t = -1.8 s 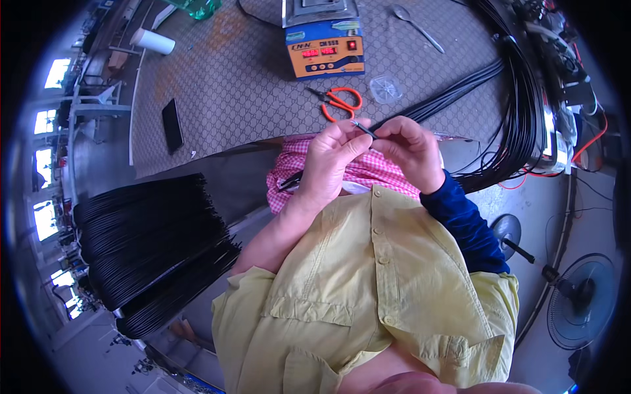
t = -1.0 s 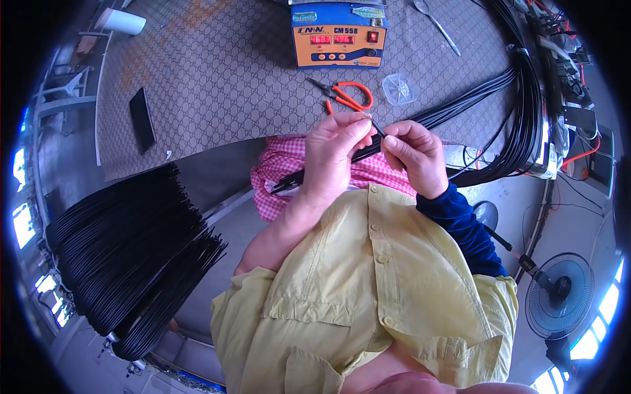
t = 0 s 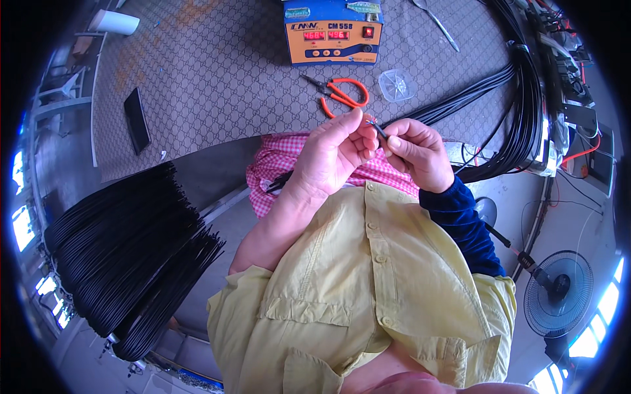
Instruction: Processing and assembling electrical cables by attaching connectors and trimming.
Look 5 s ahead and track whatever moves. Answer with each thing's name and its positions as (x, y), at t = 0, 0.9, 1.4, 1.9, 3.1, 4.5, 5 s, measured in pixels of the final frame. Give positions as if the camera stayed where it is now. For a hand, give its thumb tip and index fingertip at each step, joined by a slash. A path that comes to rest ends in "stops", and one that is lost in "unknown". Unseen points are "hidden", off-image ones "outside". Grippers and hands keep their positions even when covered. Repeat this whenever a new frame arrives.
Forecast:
black cable: (382, 132) (419, 87) (424, 85) (417, 84) outside stops
left hand: (351, 110)/(366, 121) (345, 135)/(355, 135) unknown
right hand: (394, 137)/(386, 134) (427, 86)/(424, 86) (432, 88)/(433, 87) (429, 91)/(429, 88) outside outside outside

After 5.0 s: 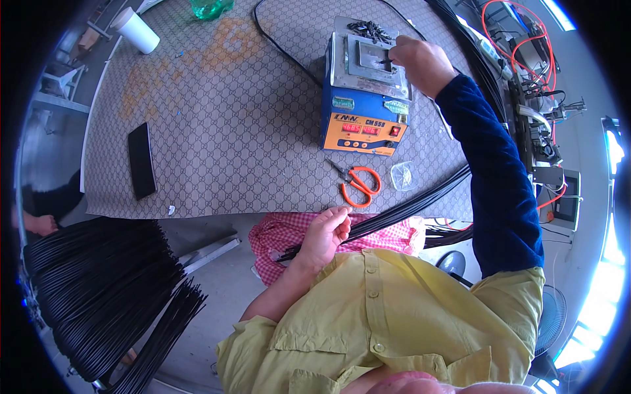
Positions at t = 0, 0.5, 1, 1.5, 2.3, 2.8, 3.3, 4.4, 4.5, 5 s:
black cable: (387, 61) (384, 62) (400, 66) (401, 91) (394, 62) (384, 61) (389, 60) (393, 98) (394, 98) (400, 114)
left hand: (344, 210)/(349, 211) (343, 211)/(349, 212) (346, 204)/(353, 206) (357, 102)/(374, 110) (361, 122)/(373, 125) (363, 139)/(374, 140) (359, 136)/(369, 137) (366, 94)/(383, 103) (370, 98)/(384, 105) (380, 111)/(383, 110)
right hand: (403, 58)/(397, 56) (401, 58)/(395, 57) (410, 70)/(404, 62) (408, 92)/(401, 88) (406, 62)/(402, 58) (400, 56)/(392, 55) (400, 60)/(399, 61) (402, 104)/(403, 96) (402, 105)/(404, 97) (405, 121)/(412, 115)

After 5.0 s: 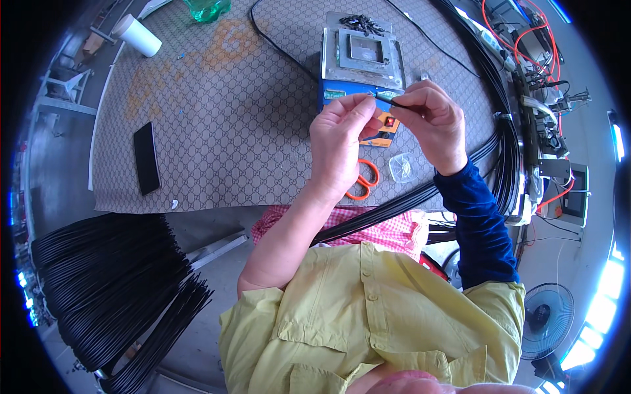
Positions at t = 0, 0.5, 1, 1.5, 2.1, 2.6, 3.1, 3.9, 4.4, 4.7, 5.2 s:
black cable: (390, 102) (393, 114) (391, 118) (396, 128) (396, 132) (396, 137) (400, 139) (373, 193) (363, 230) stops
orange-handled scissors: (364, 179) (364, 179) (364, 179) (364, 179) (364, 179) (364, 179) (364, 179) (364, 179) (371, 174) (406, 211) (398, 211)
left hand: (368, 101)/(372, 99) (371, 107)/(376, 105) (376, 113)/(378, 105) (382, 121)/(384, 115) (381, 124)/(384, 119) (381, 127)/(386, 127) (385, 148)/(387, 143) (352, 166)/(362, 163) (349, 192)/(357, 182) (354, 190)/(361, 180) (359, 193)/(362, 181)
right hand: (396, 110)/(402, 103) (400, 122)/(407, 113) (398, 131)/(400, 125) (400, 139)/(405, 131) (398, 143)/(405, 136) (400, 150)/(406, 144) (406, 155)/(408, 152) (382, 172)/(381, 167) (370, 181)/(363, 161) (409, 229)/(379, 205) (393, 228)/(376, 210)

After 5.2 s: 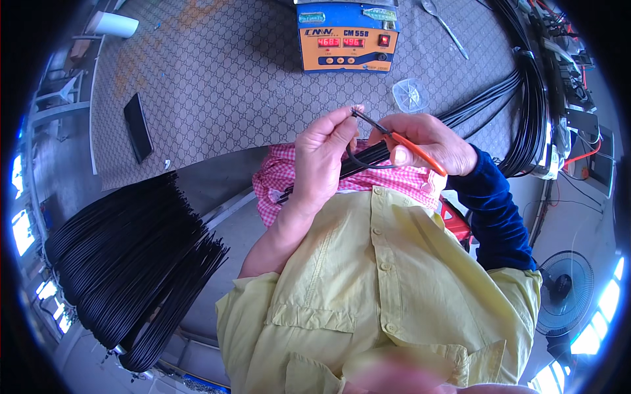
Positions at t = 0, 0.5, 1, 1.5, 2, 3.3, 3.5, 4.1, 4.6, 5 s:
black cable: (363, 164) (373, 180) (362, 156) (361, 116) (365, 106) (372, 20) outside outside outside (371, 21)
orange-handled scissors: (400, 140) (433, 82) (350, 101) stops
left hand: (353, 122)/(357, 109) (357, 138)/(361, 135) (343, 123)/(347, 115) (342, 113)/(345, 105) (345, 102)/(349, 99) (329, 79)/(343, 78) (333, 88)/(342, 85) (334, 96)/(342, 93) (335, 98)/(344, 95) (346, 82)/(352, 76)
right hand: (393, 159)/(376, 142) (414, 93)/(403, 66) (358, 116)/(355, 105) (370, 130)/(370, 127) (374, 119)/(378, 115) (392, 32)/(391, 22) outside outside outside (381, 28)/(382, 30)

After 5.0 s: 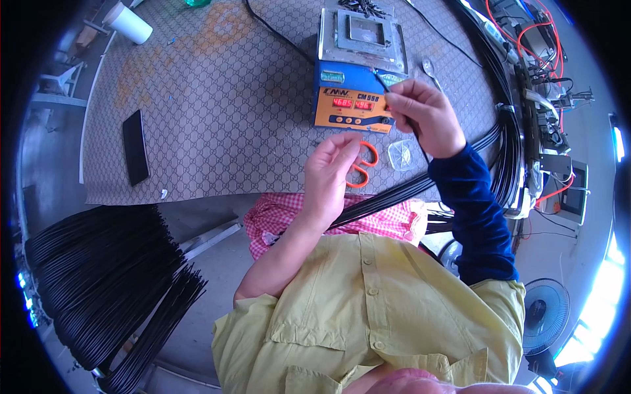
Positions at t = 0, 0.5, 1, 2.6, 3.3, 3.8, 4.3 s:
black cable: (385, 87) (367, 177) (362, 206) (363, 213) (362, 207) (410, 223) hidden
orange-handled scissors: (361, 164) (361, 164) (360, 162) (384, 192) (363, 172) (357, 165) (357, 165)
left hand: (354, 143)/(359, 137) (345, 156)/(353, 150) (341, 170)/(349, 156) (347, 170)/(355, 160) (343, 177)/(346, 164) (378, 210)/(377, 192) (353, 209)/(354, 200)
right hand: (393, 96)/(392, 96) (370, 159)/(372, 153) (361, 164)/(358, 151) (368, 196)/(361, 179) (362, 172)/(364, 156) (421, 236)/(423, 237) (435, 212)/(436, 208)

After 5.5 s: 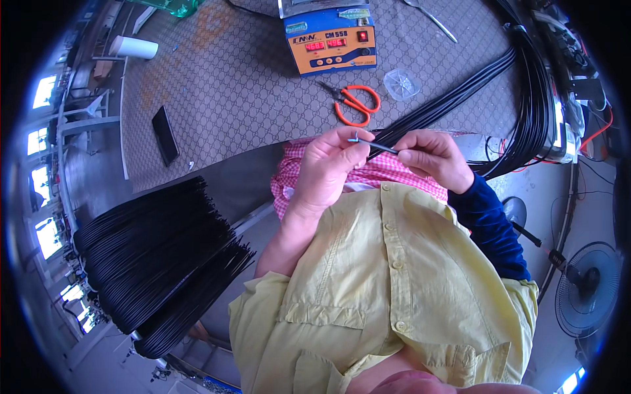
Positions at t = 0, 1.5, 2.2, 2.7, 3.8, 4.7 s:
black cable: (383, 149) (375, 137) (372, 137) (368, 139) (368, 139) (387, 124)
left hand: (360, 147)/(365, 133) (348, 129)/(363, 139) (347, 135)/(354, 132) (351, 134)/(349, 133) (352, 137)/(351, 134) (265, 181)/(268, 191)
right hand: (403, 156)/(399, 156) (379, 147)/(382, 139) (375, 145)/(377, 138) (372, 148)/(373, 143) (372, 147)/(379, 142) (392, 133)/(396, 126)

